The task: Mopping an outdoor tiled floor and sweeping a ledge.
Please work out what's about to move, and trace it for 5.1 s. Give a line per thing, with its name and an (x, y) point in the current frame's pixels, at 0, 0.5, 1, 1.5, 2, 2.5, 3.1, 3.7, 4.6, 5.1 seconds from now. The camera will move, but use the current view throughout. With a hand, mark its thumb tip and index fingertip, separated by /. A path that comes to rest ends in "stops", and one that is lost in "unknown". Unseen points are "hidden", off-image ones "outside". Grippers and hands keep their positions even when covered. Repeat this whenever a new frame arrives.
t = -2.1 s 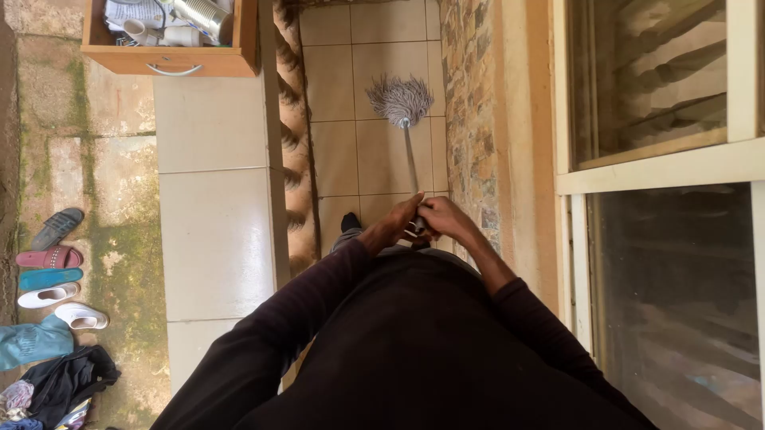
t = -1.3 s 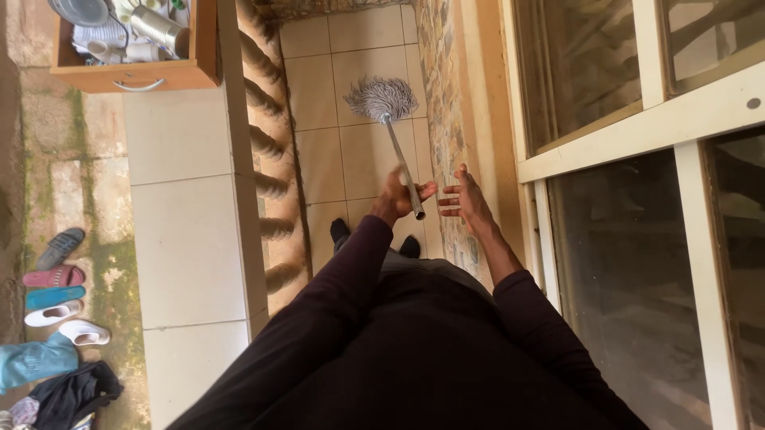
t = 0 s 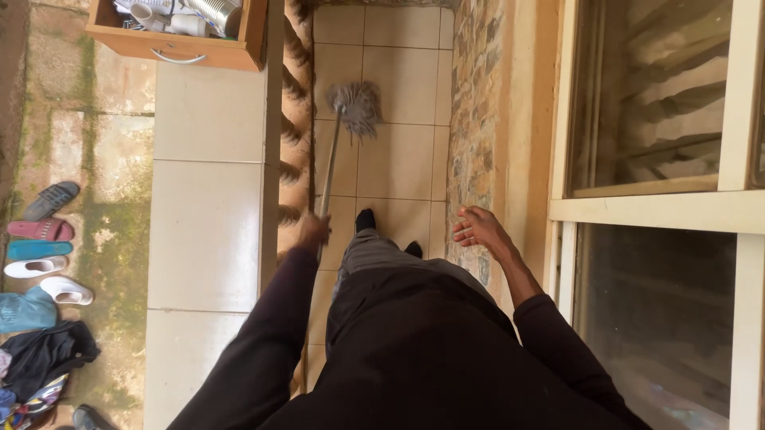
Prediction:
string mop with metal handle: (337, 122) (321, 131) (308, 152) (315, 114) (394, 165) (448, 178) (348, 192) (432, 202) (334, 207) (409, 233)
left hand: (330, 214)/(326, 225) (319, 250)/(322, 261) (314, 235)/(314, 243) (320, 191)/(319, 197) (403, 251)/(406, 256) (413, 242)/(422, 263) (335, 247)/(350, 260) (327, 221)/(339, 237) (262, 224)/(281, 241) (256, 225)/(274, 242)
right hand: (462, 207)/(458, 215) (429, 188)/(425, 194) (433, 202)/(430, 211) (429, 206)/(428, 210) (421, 225)/(422, 227) (425, 231)/(428, 230) (408, 242)/(404, 236) (455, 293)/(457, 283) (401, 319)/(404, 298) (420, 391)/(426, 387)

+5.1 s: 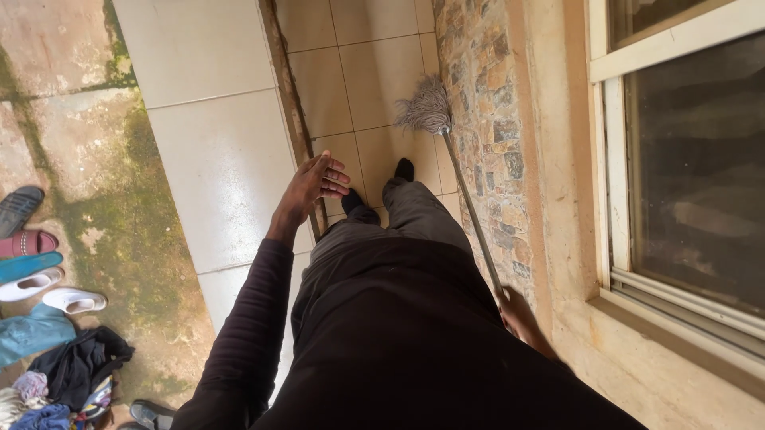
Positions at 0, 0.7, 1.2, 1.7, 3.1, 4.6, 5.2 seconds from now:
string mop with metal handle: (448, 143) (442, 34) (378, 16) (415, 55) outside (548, 364) outside
left hand: (325, 150)/(341, 169) (334, 154)/(353, 167) (355, 132)/(372, 150) (369, 105)/(382, 127) (483, 1)/outside (574, 407)/(560, 385) outside
right hand: (497, 289)/(498, 286) (484, 141)/(489, 145) (451, 94)/(447, 90) (506, 169)/(507, 163) outside (497, 319)/(510, 323) outside/(477, 429)

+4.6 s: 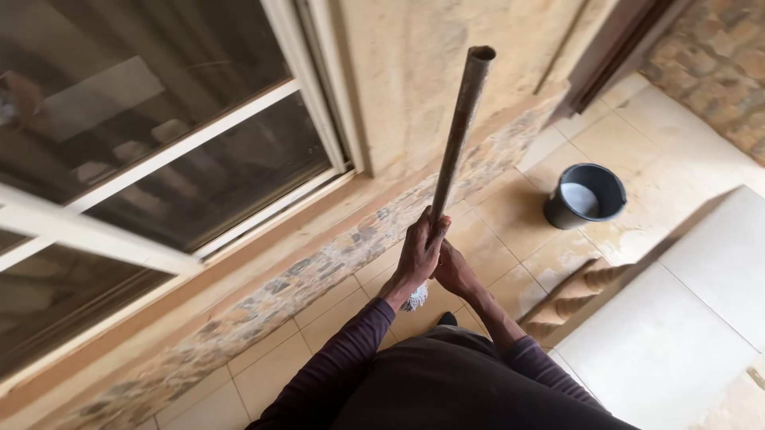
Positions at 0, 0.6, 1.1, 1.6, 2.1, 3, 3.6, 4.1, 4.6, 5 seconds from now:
string mop with metal handle: (435, 221) (566, 191) (660, 156) (724, 98) outside hidden hidden (739, 124) (723, 134) (702, 161)
dark plastic bucket: (586, 196) (586, 196) (586, 196) (586, 196) (586, 196) (585, 203) (615, 188) (646, 178) (646, 186) (646, 186)
left hand: (448, 218)/(440, 225) (605, 182)/(590, 183) (538, 148)/(536, 142) (590, 79)/(590, 85) (636, 66)/(630, 76) (562, 193)/(551, 195) (593, 177)/(591, 174) (636, 156)/(631, 151) (600, 164)/(593, 170) (604, 148)/(597, 158)
right hand: (427, 259)/(425, 245) (534, 228)/(530, 224) (648, 153)/(645, 156) (736, 89)/(733, 91) outside unknown

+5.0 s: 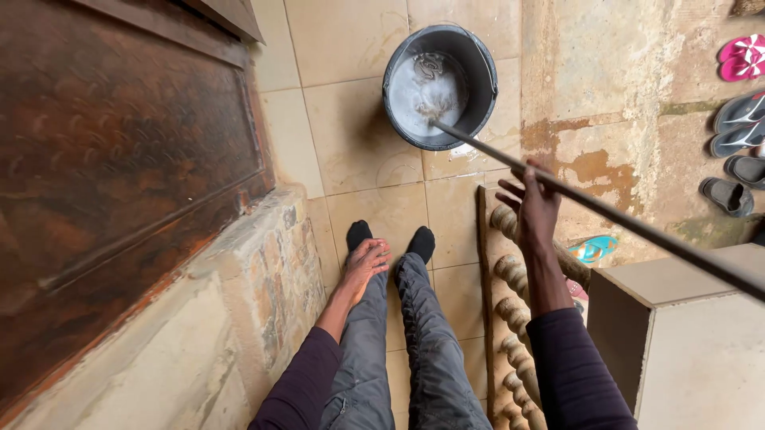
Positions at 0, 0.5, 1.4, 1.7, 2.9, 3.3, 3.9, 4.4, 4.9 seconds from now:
string mop with metal handle: (514, 164) (508, 191) (577, 139) (545, 118) (568, 80) (604, 60) (469, 169) (466, 152) (478, 104)
left hand: (380, 246)/(384, 243) (403, 221)/(407, 226) (476, 131)/(474, 142) (446, 119)/(443, 129) (475, 101)/(470, 112) (481, 83)/(479, 109) (468, 109)/(467, 118) (470, 110)/(460, 123) (442, 28)/(480, 67)
right hand: (526, 171)/(528, 161) (496, 180)/(498, 170) (581, 129)/(570, 133) (534, 95)/(527, 106) (554, 56)/(545, 69) (658, 82)/(632, 101) (564, 187)/(501, 192) (460, 81)/(457, 103) (477, 98)/(463, 110)

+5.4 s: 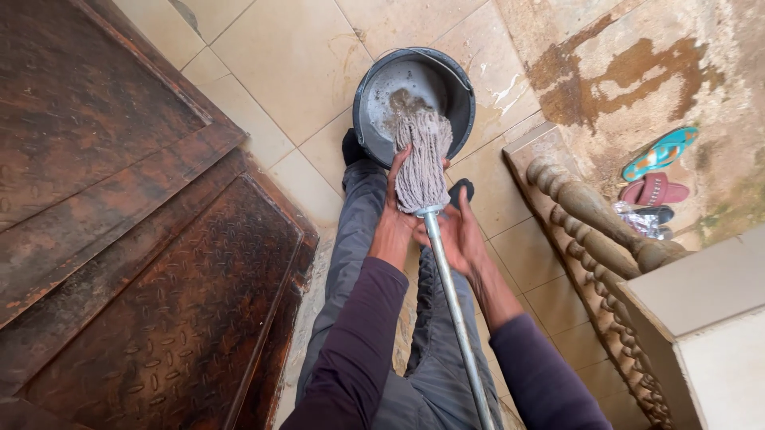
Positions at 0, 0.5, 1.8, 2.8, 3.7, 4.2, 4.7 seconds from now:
string mop with metal handle: (430, 221) (426, 236) (431, 240) (434, 223) (412, 174) (385, 115) (530, 343)
left hand: (405, 145)/(434, 143) (400, 159)/(442, 160) (405, 169)/(459, 176) (439, 157)/(424, 165) (373, 60)/(405, 81) (358, 133)/(342, 93) (491, 277)/(482, 264)
right hand: (466, 188)/(424, 199) (421, 107)/(405, 110) (435, 106)/(414, 110) (421, 114)/(421, 108) (420, 199)/(416, 203) (393, 140)/(400, 144) outside/(545, 383)

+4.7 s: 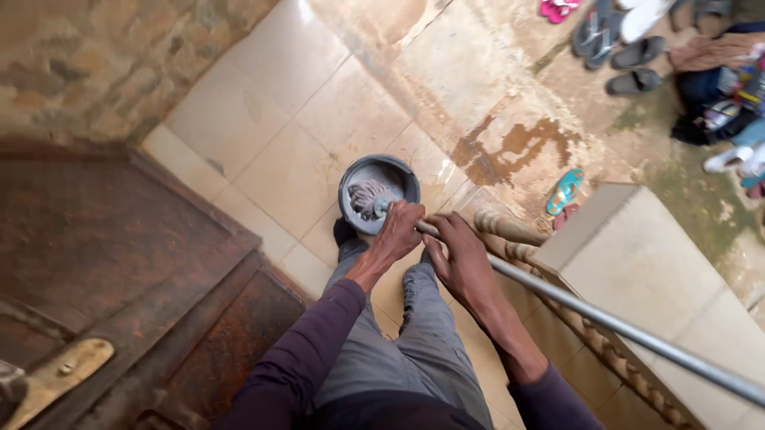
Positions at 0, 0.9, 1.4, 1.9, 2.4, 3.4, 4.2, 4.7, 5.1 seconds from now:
string mop with metal handle: (436, 233) outside outside outside outside outside outside outside outside
left hand: (424, 228)/(418, 222) outside outside outside outside outside outside outside outside
right hand: (425, 239)/(427, 219) outside outside unknown

